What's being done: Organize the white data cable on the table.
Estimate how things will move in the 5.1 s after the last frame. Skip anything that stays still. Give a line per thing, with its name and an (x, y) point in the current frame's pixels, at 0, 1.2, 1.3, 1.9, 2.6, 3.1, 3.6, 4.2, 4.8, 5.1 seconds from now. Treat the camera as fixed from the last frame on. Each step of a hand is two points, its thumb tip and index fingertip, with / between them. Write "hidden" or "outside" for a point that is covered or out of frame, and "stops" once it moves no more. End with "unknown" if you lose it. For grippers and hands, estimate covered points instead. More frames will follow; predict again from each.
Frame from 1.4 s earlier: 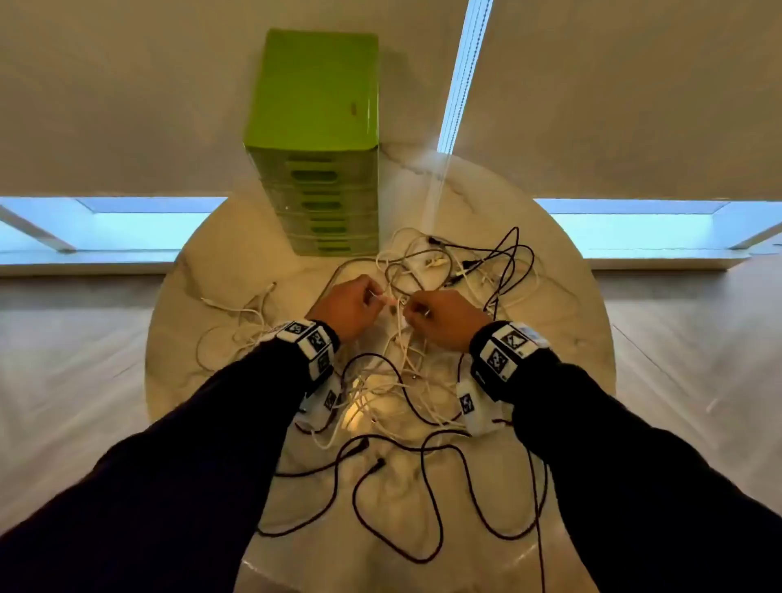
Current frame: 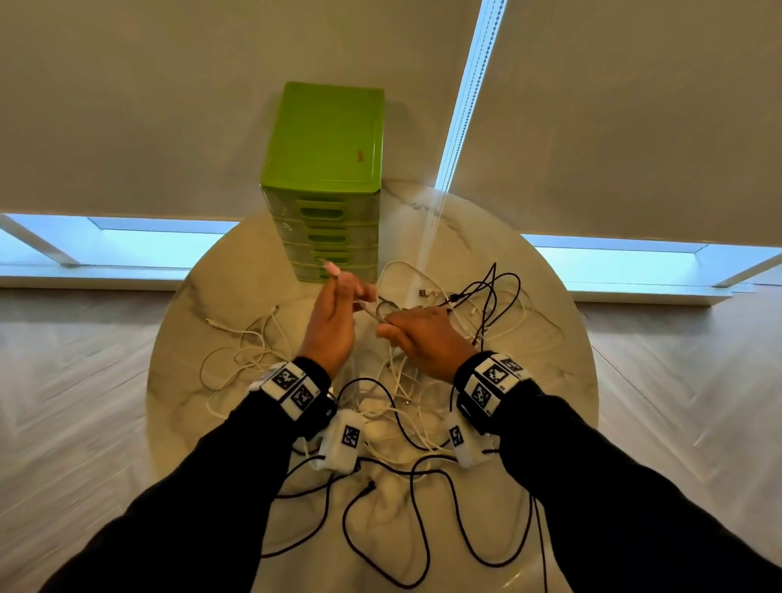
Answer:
white cable with pink plug: (367, 308) (384, 323) (402, 337) (390, 337) (400, 330) (523, 376) (504, 464) (501, 433) (482, 426) (466, 405)
left hand: (345, 275)/(364, 293) (302, 250)/(345, 245) (356, 286)/(391, 309) (335, 274)/(356, 295) (400, 311)/(405, 332) (512, 327)/(509, 341) (570, 394)/(569, 423) (510, 364)/(516, 391) (472, 334)/(471, 359) (443, 318)/(442, 352)
right hand: (379, 327)/(390, 343) (447, 364)/(451, 384) (449, 342)/(455, 357) (412, 362)/(419, 387) (415, 329)/(413, 342) (546, 384)/(540, 403) (495, 492)/(489, 475) (488, 457)/(502, 389) (478, 441)/(489, 381) (480, 406)/(476, 413)

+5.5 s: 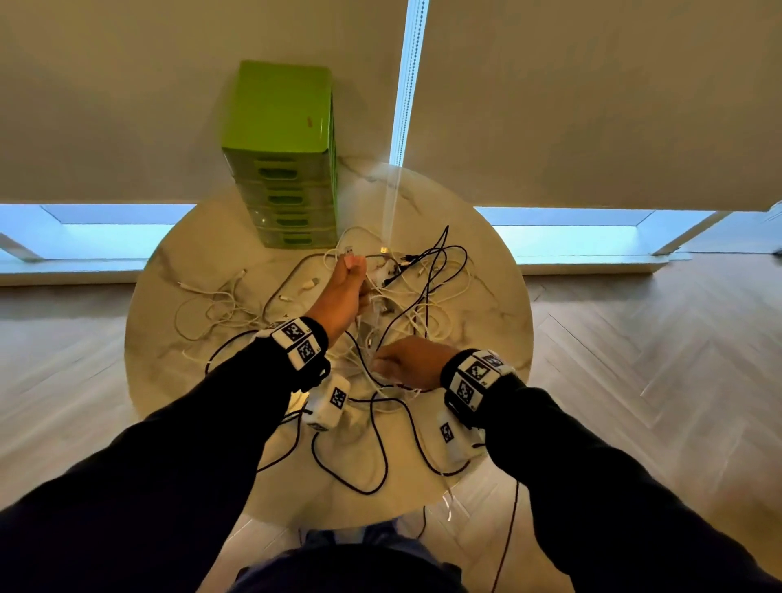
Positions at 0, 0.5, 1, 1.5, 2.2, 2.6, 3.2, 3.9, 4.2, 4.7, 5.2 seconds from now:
white cable with pink plug: (365, 342) (366, 329) (364, 327) (367, 331) (369, 332) (369, 332) (367, 343) (350, 354) (357, 413) (341, 409) (342, 403)
black data cable: (437, 257) (437, 257) (424, 254) (411, 249) (407, 252) (381, 253) (441, 268) (381, 260) (443, 297) (378, 265) (345, 253)
left hand: (360, 255)/(367, 268) (364, 256)/(368, 267) (365, 269)/(365, 278) (373, 266)/(376, 273) (376, 265)/(376, 275) (374, 242)/(374, 254) (348, 241)/(358, 252) (344, 248)/(357, 272) (325, 240)/(346, 258) (326, 225)/(316, 244) (343, 205)/(355, 224)
right hand: (376, 362)/(384, 374) (414, 278)/(404, 270) (422, 258)/(419, 251) (414, 252)/(418, 250) (404, 258)/(395, 245) (374, 262)/(378, 259) (374, 285)/(373, 296) (387, 256)/(390, 275) (356, 290)/(359, 301) (399, 265)/(403, 278) (345, 259)/(349, 269)

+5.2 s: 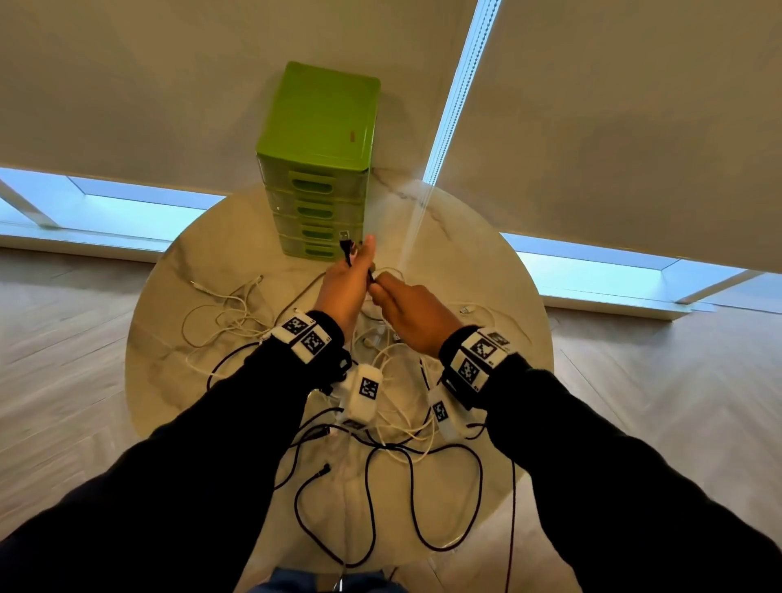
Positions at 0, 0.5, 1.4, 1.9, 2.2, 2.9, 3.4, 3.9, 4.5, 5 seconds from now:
white cable with pink plug: (349, 446) (316, 435) (265, 439) (263, 478) (323, 484) (450, 499) (439, 487) (416, 494) (435, 495) (447, 485)
black data cable: (373, 281) (405, 288) (362, 277) (411, 318) (504, 377) (528, 430) (509, 355) (464, 372) (509, 369) (474, 429)
left hand: (379, 234)/(386, 252) (358, 229)/(373, 242) (271, 198)/(290, 222) (381, 259)/(391, 284) (516, 304)/(518, 330) (525, 338)/(524, 360) (470, 311)/(471, 341) (485, 314)/(473, 335) (479, 318)/(448, 333) (512, 315)/(485, 351)
right hand: (372, 289)/(374, 300) (424, 297)/(430, 318) (427, 315)/(435, 336) (453, 336)/(441, 331) (473, 419)/(470, 359) (551, 467)/(552, 457) (509, 383)/(499, 409) (449, 377)/(453, 364) (524, 403)/(520, 417) (444, 428)/(463, 473)

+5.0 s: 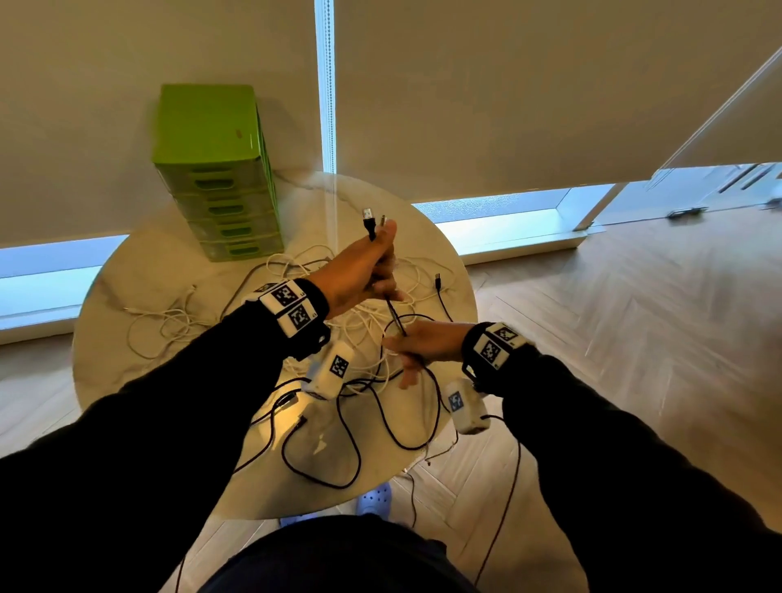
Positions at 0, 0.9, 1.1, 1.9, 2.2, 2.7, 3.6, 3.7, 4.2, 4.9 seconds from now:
white cable with pink plug: (386, 367) hidden hidden hidden hidden (383, 334) (365, 355) (365, 342) (345, 381) (342, 359)
black data cable: (398, 324) (406, 352) (420, 345) (413, 346) (405, 334) (386, 331) (366, 340) (377, 340) (337, 368) (337, 348)
black data cable: (422, 315) (422, 315) (455, 256) (466, 197) (425, 221) (376, 239) (302, 232) (292, 234) (287, 225) (249, 266)
left hand: (393, 222)/(383, 255) (386, 263)/(392, 259) (391, 264)/(396, 262) (375, 266)/(384, 280) (369, 255)/(372, 266) (324, 235)/(334, 259) (303, 235)/(318, 247) (283, 222)/(296, 234) (301, 226)/(316, 241) (213, 192)/(237, 205)
right hand: (381, 340)/(405, 367) (415, 344)/(411, 348) (443, 299)/(442, 304) (427, 266)/(428, 265) (384, 275)/(387, 278) (378, 302)/(383, 322) (323, 281)/(329, 295) (329, 290)/(337, 311) (353, 261)/(363, 281) (326, 312)/(342, 334)

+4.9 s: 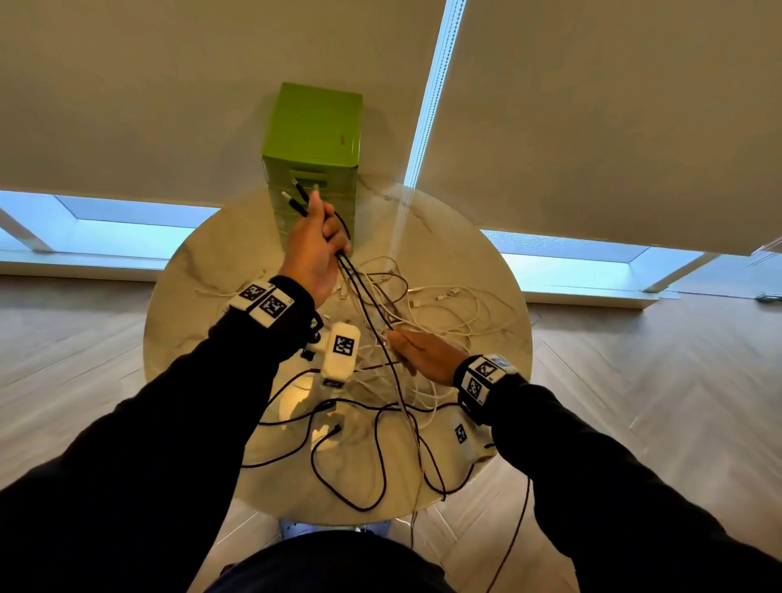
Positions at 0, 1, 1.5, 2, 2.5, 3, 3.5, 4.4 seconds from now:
white cable with pink plug: (397, 385) (350, 407) (335, 411) (329, 420) (403, 470) (480, 464) (474, 402) (481, 395)
black data cable: (395, 373) (354, 407) (340, 392) (345, 395) (421, 443) (488, 454) (514, 403) (508, 399)
black data cable: (381, 312) (368, 318) (355, 293) (401, 249) (528, 323) (516, 432) (548, 378) (547, 352)
left hand: (315, 196)/(334, 213) (368, 277)/(373, 269) (302, 228)/(316, 220) (358, 252)/(355, 230) (504, 301)/(499, 296) (542, 327)/(542, 349) (520, 303)/(518, 329) (508, 280)/(506, 308)
right hand: (389, 331)/(399, 357) (378, 262)/(381, 277) (359, 332)/(360, 350) (409, 275)/(407, 278) (540, 321)/(538, 333) (493, 431)/(491, 396) (555, 374)/(541, 397) (549, 351)/(550, 371)

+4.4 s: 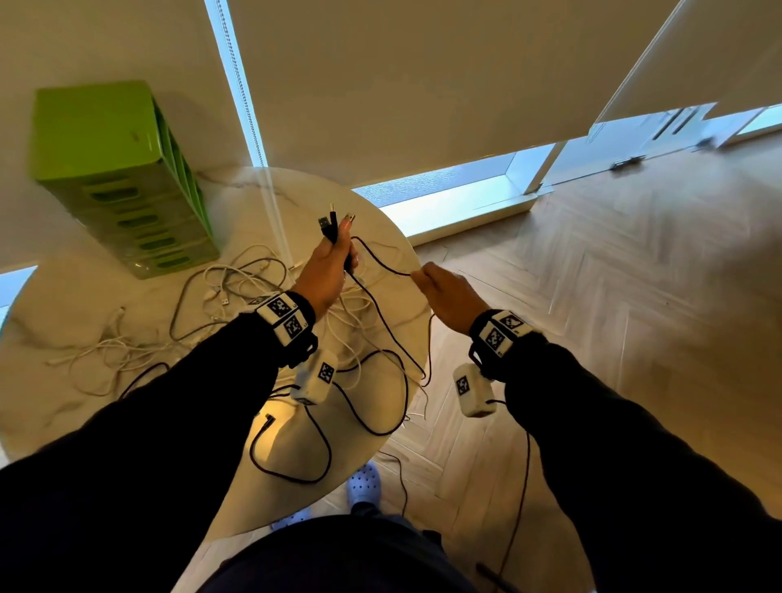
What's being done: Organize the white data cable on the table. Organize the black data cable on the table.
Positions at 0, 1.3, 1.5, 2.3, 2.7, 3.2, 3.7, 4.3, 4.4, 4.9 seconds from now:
white cable with pink plug: (364, 336) (346, 345) (334, 312) (319, 261) (319, 292) (323, 316) (328, 322) (338, 318) (338, 317) (315, 334)
black data cable: (389, 330) (349, 323) (335, 306) (313, 257) (316, 283) (340, 321) (332, 320) (338, 318) (338, 317) (323, 328)
black data cable: (406, 274) (347, 326) (338, 311) (317, 260) (320, 288) (352, 321) (343, 325) (353, 324) (353, 324) (332, 332)
white data cable: (369, 256) (369, 256) (369, 256) (369, 256) (369, 256) (369, 256) (349, 260) (317, 226) (303, 222) (283, 283)
left hand: (346, 221)/(356, 249) (314, 209)/(320, 231) (312, 220)/(315, 252) (282, 211)/(281, 216) (287, 226)/(299, 240) (256, 230)/(258, 243) (267, 243)/(271, 254) (268, 253)/(278, 258) (267, 253)/(275, 256) (249, 250)/(260, 256)
right hand: (415, 273)/(423, 290) (347, 378)/(355, 341) (321, 316)/(327, 307) (322, 268)/(327, 288) (311, 295)/(328, 314) (314, 265)/(330, 284) (344, 274)/(348, 260) (313, 208)/(312, 212) (299, 204)/(295, 214) (274, 276)/(271, 285)

